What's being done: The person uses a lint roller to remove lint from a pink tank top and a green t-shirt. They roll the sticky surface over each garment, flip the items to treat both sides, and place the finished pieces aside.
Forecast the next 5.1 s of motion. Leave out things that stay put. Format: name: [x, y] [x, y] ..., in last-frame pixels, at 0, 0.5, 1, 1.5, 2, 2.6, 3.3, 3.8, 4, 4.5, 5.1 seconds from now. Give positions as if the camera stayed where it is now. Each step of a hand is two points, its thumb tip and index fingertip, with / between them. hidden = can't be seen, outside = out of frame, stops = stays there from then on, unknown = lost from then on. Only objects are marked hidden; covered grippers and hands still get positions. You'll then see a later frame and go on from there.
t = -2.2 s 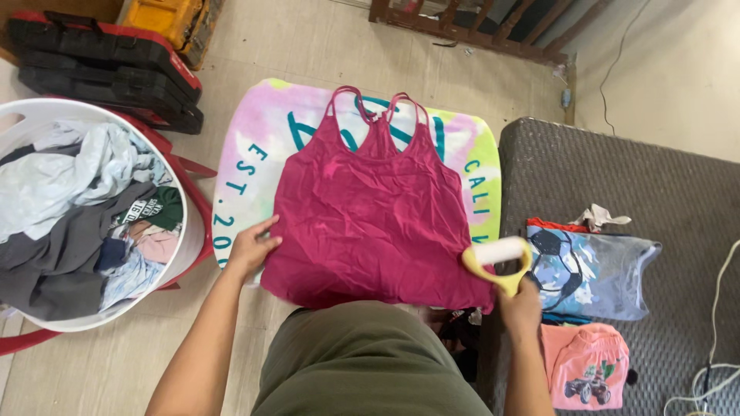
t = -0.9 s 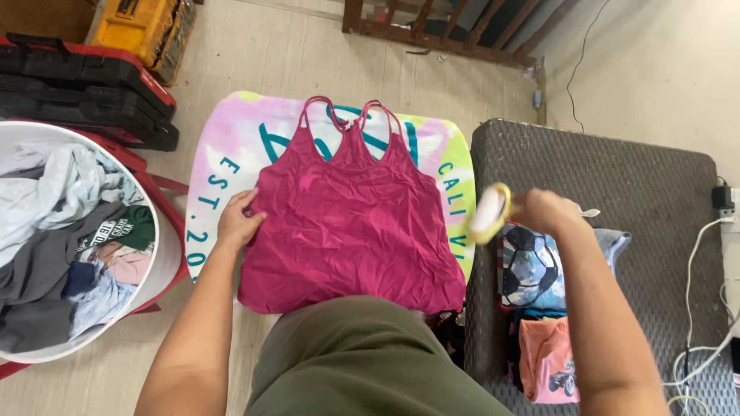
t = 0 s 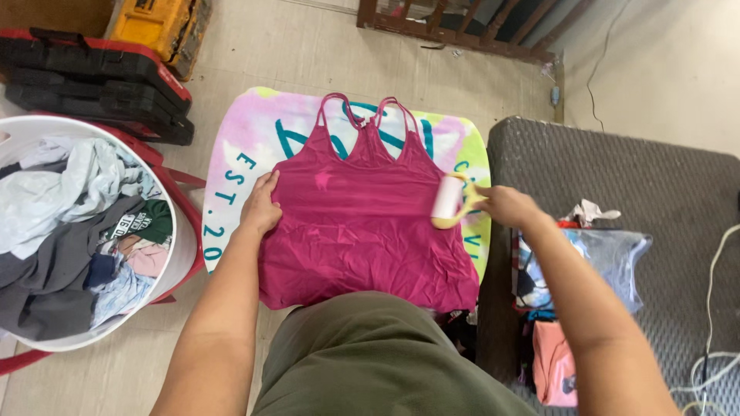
magenta pink tank top: [361, 225] [370, 223] [361, 211] [379, 238] [364, 54] [363, 167] [363, 178] [367, 171] [363, 171] [359, 168] [364, 172]
yellow lint roller: [457, 201] [519, 183] [490, 196] [490, 196] [490, 196] [490, 196] [497, 189] [346, 212] [432, 230] [396, 222] [477, 253]
left hand: [275, 206]/[275, 171] [339, 185]/[346, 168] [448, 232]/[459, 228] [366, 161]/[367, 159] outside [290, 221]/[297, 215] [293, 228]/[296, 217] [292, 236]/[285, 202] [292, 234]/[284, 201] [298, 232]/[297, 208] [294, 232]/[293, 207]
right hand: [472, 207]/[476, 188] [520, 206]/[536, 182] [450, 273]/[471, 256] [511, 263]/[512, 257] [527, 17]/outside [456, 251]/[450, 237] [477, 218]/[498, 205] [368, 220]/[363, 205] [449, 238]/[444, 220] [427, 233]/[421, 220] [496, 261]/[487, 243]

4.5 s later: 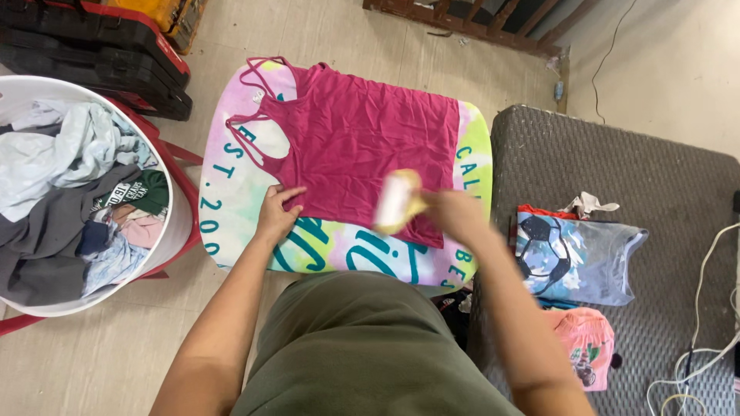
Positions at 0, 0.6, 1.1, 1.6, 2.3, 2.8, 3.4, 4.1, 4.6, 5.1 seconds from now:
magenta pink tank top: [364, 148] [370, 152] [370, 149] [368, 153] [369, 161] [367, 159] [363, 148] [366, 182] [366, 188] [370, 196]
yellow lint roller: [401, 201] [480, 236] [349, 156] [463, 187] [328, 127] [491, 180] [434, 188] [479, 247] [454, 213] [363, 174]
left hand: [301, 209]/[301, 185] [297, 209]/[297, 183] [309, 195]/[311, 150] [312, 207]/[308, 144] [316, 193]/[294, 129] [315, 192]/[288, 134] [299, 172]/[301, 167] [295, 252]/[278, 213] [291, 230]/[274, 207] [315, 218]/[297, 165]
right hand: [432, 213]/[426, 200] [498, 244]/[490, 227] [377, 161]/[371, 148] [485, 190]/[481, 181] [351, 130]/[347, 117] [501, 190]/[508, 177] [431, 212]/[437, 212] [460, 273]/[467, 271] [452, 240]/[461, 235] [382, 178]/[380, 165]

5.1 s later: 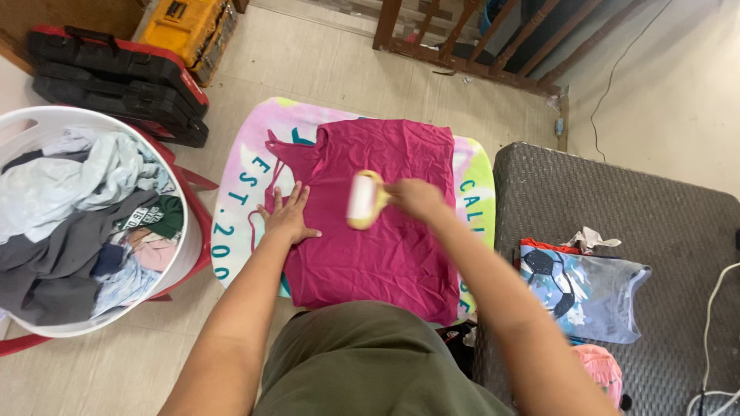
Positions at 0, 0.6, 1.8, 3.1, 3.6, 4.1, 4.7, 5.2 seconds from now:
magenta pink tank top: [376, 220] [374, 208] [374, 208] [375, 207] [373, 188] [378, 188] [376, 180] [375, 191]
yellow lint roller: [369, 199] [492, 200] [511, 194] [507, 215] stops
left hand: [321, 240]/[306, 188] [326, 205]/[314, 171] [337, 252]/[341, 211] [303, 289]/[310, 282] [319, 218]/[308, 208] [326, 188]/[314, 177] [331, 131]/[326, 123] [321, 136]/[321, 130]
right hand: [387, 203]/[386, 190] [504, 198]/[512, 196] [519, 214]/[531, 202] [456, 308]/[448, 294] [441, 230]/[445, 227] [450, 245]/[465, 229] [432, 128]/[432, 108] [456, 139]/[458, 134]

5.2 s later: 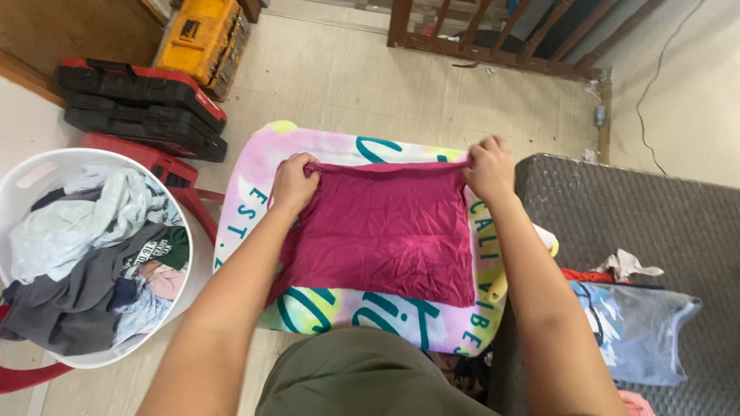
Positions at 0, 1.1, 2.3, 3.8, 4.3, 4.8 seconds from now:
magenta pink tank top: [379, 229] [358, 258] [361, 257] [361, 257] [370, 260] [368, 255]
yellow lint roller: [541, 248] [541, 248] [422, 238] [476, 270] [547, 252] [542, 263]
left hand: [316, 175]/[317, 167] [243, 265]/[230, 241] [338, 280]/[327, 242] [352, 289]/[343, 247] [252, 295]/[252, 235] [247, 245]/[249, 240]
right hand: [469, 167]/[471, 161] [433, 259]/[462, 236] [443, 267]/[446, 252] [496, 285]/[493, 265] [534, 283]/[565, 264] [380, 264]/[395, 232]

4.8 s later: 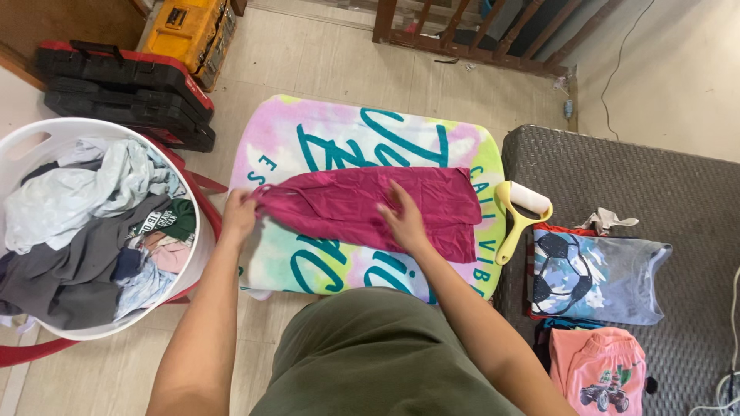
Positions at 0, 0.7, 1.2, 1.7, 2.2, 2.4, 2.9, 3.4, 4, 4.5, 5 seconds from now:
magenta pink tank top: [368, 208] [424, 207] stops
yellow lint roller: [521, 211] [521, 211] [523, 202] [469, 194] [376, 184] [362, 150] [395, 216] [521, 235] [476, 194] [459, 187] [469, 189]
left hand: [256, 197]/[257, 195] [387, 214]/[381, 183] [378, 236]/[379, 189] [378, 241]/[360, 214] [373, 245]/[362, 235] [375, 245]/[362, 236] [369, 247]/[359, 238] [370, 245]/[356, 236] [373, 241]/[375, 174] stops
right hand: [381, 205]/[393, 178] [495, 202]/[466, 190] [503, 218]/[515, 206] [472, 226]/[496, 207] [386, 202]/[394, 187] [374, 163]/[382, 156] [422, 231]/[422, 207] [535, 241]/[526, 221] [494, 194]/[487, 183] [490, 195]/[487, 178] [495, 192]/[484, 177]

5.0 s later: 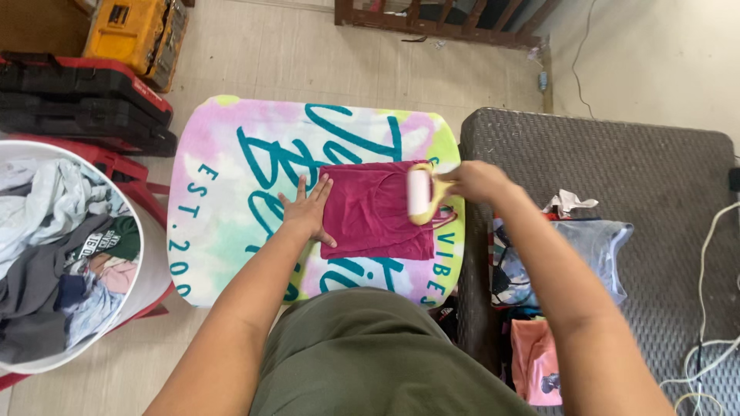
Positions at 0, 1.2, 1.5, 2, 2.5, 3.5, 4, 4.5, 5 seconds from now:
magenta pink tank top: [376, 210] [357, 218] [411, 232] [578, 256] [558, 260] [582, 341] stops
yellow lint roller: [425, 192] [493, 188] stops
dark green garment with white print: [112, 239] [112, 239] [112, 239] [112, 239] [112, 239] [112, 239] [174, 198] [79, 179] [9, 265]
left hand: [332, 252]/[330, 180] [346, 252]/[333, 187] [411, 262]/[404, 179] [538, 295]/[541, 232] [506, 300]/[507, 240] [288, 258]/[287, 237] [193, 203]/[192, 209] [81, 181]/[88, 173] outside
right hand: [450, 195]/[439, 179] [403, 235]/[393, 228] [455, 250]/[455, 234] [612, 279]/[624, 265] [588, 288]/[612, 277] [386, 288]/[389, 269] [286, 295]/[287, 274] [225, 271]/[231, 247] [181, 240]/[185, 204]

